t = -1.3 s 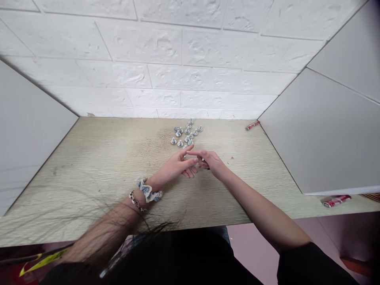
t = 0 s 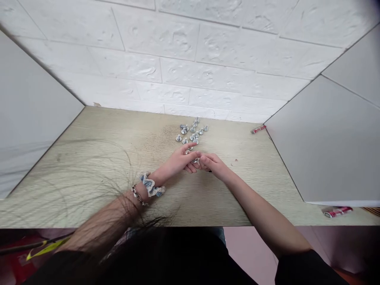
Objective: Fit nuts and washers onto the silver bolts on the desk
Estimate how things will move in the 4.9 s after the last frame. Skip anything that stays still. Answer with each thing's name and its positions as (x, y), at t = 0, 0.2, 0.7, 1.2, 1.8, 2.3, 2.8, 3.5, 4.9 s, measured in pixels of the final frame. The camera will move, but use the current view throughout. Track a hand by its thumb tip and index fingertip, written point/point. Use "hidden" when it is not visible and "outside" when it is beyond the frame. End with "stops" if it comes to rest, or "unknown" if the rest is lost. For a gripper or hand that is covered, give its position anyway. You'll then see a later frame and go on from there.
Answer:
left hand: (201, 152)/(198, 144) (196, 146)/(194, 141) (203, 153)/(197, 142) (198, 147)/(192, 136) (204, 162)/(202, 148) (201, 165)/(202, 152) (200, 166)/(201, 152) (197, 164)/(202, 148) (200, 165)/(195, 159)
right hand: (199, 157)/(198, 168) (207, 151)/(201, 165) (204, 150)/(195, 155) (196, 159)/(193, 158) (196, 161)/(190, 162) (196, 159)/(194, 163) (197, 158)/(195, 162) (200, 160)/(196, 164) (207, 151)/(201, 141)

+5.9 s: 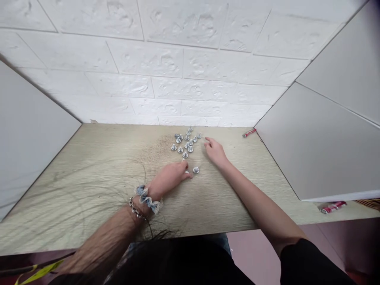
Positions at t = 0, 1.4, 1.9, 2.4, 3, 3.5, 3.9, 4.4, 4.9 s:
silver bolt with nut and washer: (199, 136) (201, 137) (192, 151) (188, 154) stops
left hand: (192, 175)/(187, 170) (184, 176)/(182, 175) (182, 177)/(179, 176) (190, 157)/(187, 159) (191, 155)/(186, 155) (187, 153)/(185, 150) (190, 153)/(186, 154) (191, 155)/(191, 160) (190, 155)/(191, 159)
right hand: (205, 142)/(204, 138) (200, 134)/(199, 136) (190, 154)/(189, 153) (190, 156)/(185, 154) (188, 158)/(186, 158) (202, 147)/(199, 133) (198, 150)/(196, 139) (188, 160)/(179, 148) (186, 160)/(181, 150)

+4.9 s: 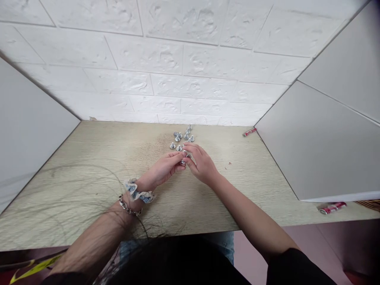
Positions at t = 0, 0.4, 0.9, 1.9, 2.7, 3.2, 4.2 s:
silver bolt with nut and washer: (185, 154) (186, 154) (183, 153) (183, 155) (183, 155) (187, 163) (182, 155)
left hand: (188, 154)/(189, 158) (187, 153)/(190, 156) (187, 154)/(189, 157) (187, 158)/(188, 155) (189, 159)/(189, 157) (193, 166)/(192, 166) (188, 155)/(186, 159)
right hand: (184, 159)/(179, 149) (184, 157)/(186, 154) (186, 156)/(182, 152) (186, 156)/(181, 152) (185, 157)/(182, 155) (191, 152)/(184, 145) (188, 158)/(175, 145)

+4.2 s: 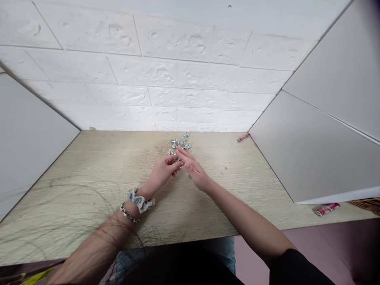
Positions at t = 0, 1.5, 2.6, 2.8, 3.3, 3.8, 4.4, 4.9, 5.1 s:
silver bolt with nut and washer: (179, 162) (183, 162) hidden hidden (188, 169) (185, 167) (181, 158) stops
left hand: (185, 162)/(183, 165) (188, 165)/(188, 162) (184, 174)/(189, 174) (185, 172)/(187, 173) (183, 166)/(186, 168) (183, 172)/(188, 165) (183, 162)/(184, 158) (184, 161)/(186, 162) (183, 160)/(187, 163)
right hand: (184, 164)/(172, 152) (200, 149)/(194, 158) (179, 172)/(175, 168) (183, 168)/(176, 166) (190, 170)/(193, 169) (190, 169)/(188, 170) (188, 161)/(183, 157) stops

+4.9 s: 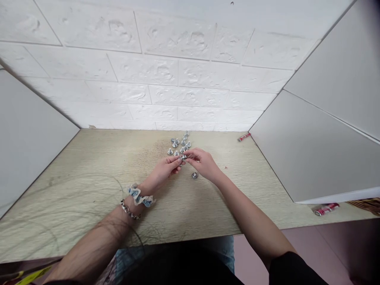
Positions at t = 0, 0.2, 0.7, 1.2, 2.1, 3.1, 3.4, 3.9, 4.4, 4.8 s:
silver bolt with nut and washer: (183, 158) (183, 159) (184, 162) (174, 155) (180, 160) (176, 168) (177, 169) (178, 165) (180, 170) hidden
left hand: (185, 160)/(187, 161) (184, 159)/(187, 162) (186, 160)/(188, 166) (172, 151)/(178, 152) (186, 164)/(186, 150) (185, 167)/(185, 169) (181, 170)/(184, 170) (184, 168)/(186, 166) (186, 173)/(188, 170) (183, 172)/(186, 169)
right hand: (187, 159)/(182, 156) (186, 161)/(182, 157) (180, 168)/(175, 159) (187, 158)/(190, 171) (182, 161)/(181, 161) (180, 167)/(179, 165) (178, 172)/(175, 168) (180, 167)/(178, 165) (182, 169)/(182, 171) (179, 171)/(180, 172)

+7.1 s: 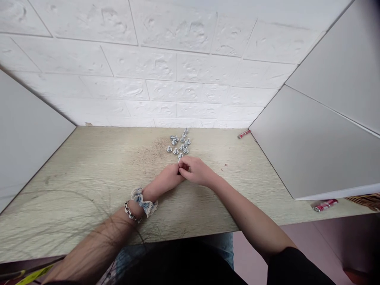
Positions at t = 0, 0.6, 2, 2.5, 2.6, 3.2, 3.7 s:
left hand: (185, 174)/(187, 174) (184, 175)/(187, 175) (186, 169)/(189, 163) (185, 157)/(187, 156) (186, 159)/(187, 157) (192, 169)/(193, 154) (189, 160)/(189, 150)
right hand: (182, 170)/(182, 171) (183, 171)/(183, 172) (183, 164)/(179, 164) (181, 163)/(182, 161) (182, 162)/(183, 162) (173, 179)/(173, 149) (174, 175)/(173, 150)

